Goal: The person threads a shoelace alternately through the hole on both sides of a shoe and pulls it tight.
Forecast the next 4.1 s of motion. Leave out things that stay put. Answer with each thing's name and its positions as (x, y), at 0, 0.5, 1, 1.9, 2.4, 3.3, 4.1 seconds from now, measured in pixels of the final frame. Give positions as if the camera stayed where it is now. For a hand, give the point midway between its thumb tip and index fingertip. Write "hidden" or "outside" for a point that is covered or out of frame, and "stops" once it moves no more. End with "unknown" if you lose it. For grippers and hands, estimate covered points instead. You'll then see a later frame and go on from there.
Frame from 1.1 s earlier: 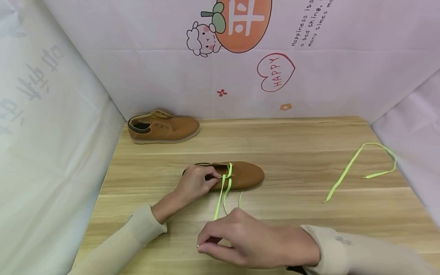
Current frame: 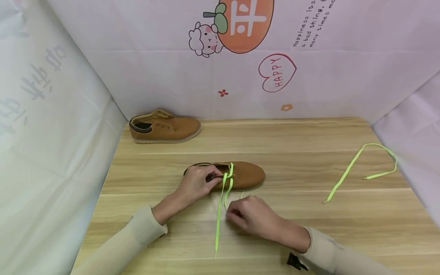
left hand: (226, 178) (227, 174) (226, 164) (227, 163) (227, 162) (224, 166) (223, 165)
right hand: (231, 217) (249, 204) (249, 203) (250, 198) (247, 186) (243, 159) (235, 158)

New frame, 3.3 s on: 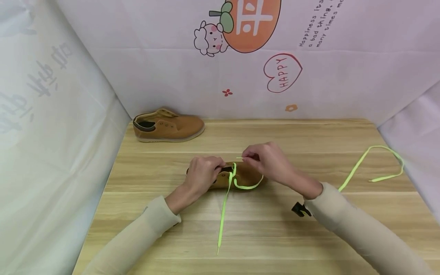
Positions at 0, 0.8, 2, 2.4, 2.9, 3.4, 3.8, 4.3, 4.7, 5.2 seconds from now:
right hand: (247, 159) (239, 158) (233, 163) (234, 162) (233, 161) (231, 165) (229, 166) (231, 162) (233, 157) (233, 150)

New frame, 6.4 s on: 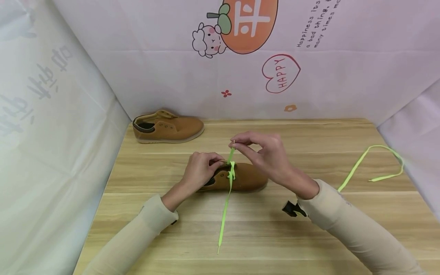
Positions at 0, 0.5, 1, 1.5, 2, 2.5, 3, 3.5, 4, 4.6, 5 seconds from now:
neon green shoelace: (232, 175) (232, 175) (232, 175) (232, 175) (233, 175) (232, 180) (232, 186) (232, 188) (232, 192) (231, 195) (230, 197)
left hand: (229, 162) (228, 163) (224, 164) (224, 179) (224, 182) stops
right hand: (237, 146) (239, 142) (244, 140) (240, 149) (235, 158) (231, 170) (231, 172) (230, 174) (229, 177) (230, 182) (227, 183)

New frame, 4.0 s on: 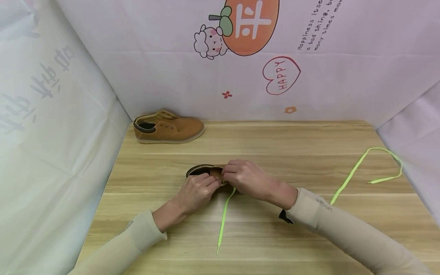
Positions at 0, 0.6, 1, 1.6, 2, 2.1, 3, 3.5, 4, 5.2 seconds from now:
neon green shoelace: (232, 192) (231, 196) (231, 197) (232, 197) (231, 197) (231, 197) (231, 175) stops
right hand: (229, 178) (230, 183) (228, 183) (226, 183) (224, 184) (225, 183) (224, 194) (219, 214) (214, 220) (222, 236)

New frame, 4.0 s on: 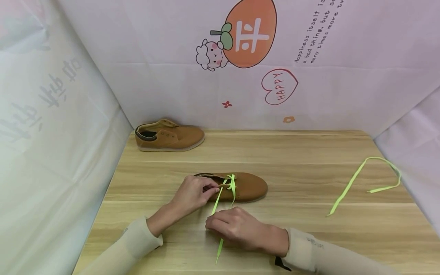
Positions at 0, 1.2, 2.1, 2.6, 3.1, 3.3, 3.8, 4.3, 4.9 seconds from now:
left hand: (223, 190) (224, 187) (222, 172) (225, 175) (225, 173) stops
right hand: (213, 227) (221, 244) (222, 247) (219, 244) (216, 246) (216, 241) (224, 213) (234, 183) (233, 177)

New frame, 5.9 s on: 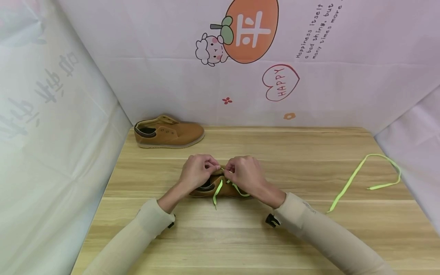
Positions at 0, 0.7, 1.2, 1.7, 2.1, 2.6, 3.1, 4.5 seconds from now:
right hand: (231, 172) (227, 168) (226, 172) (226, 171) (226, 167) (229, 150) (235, 127) (240, 126)

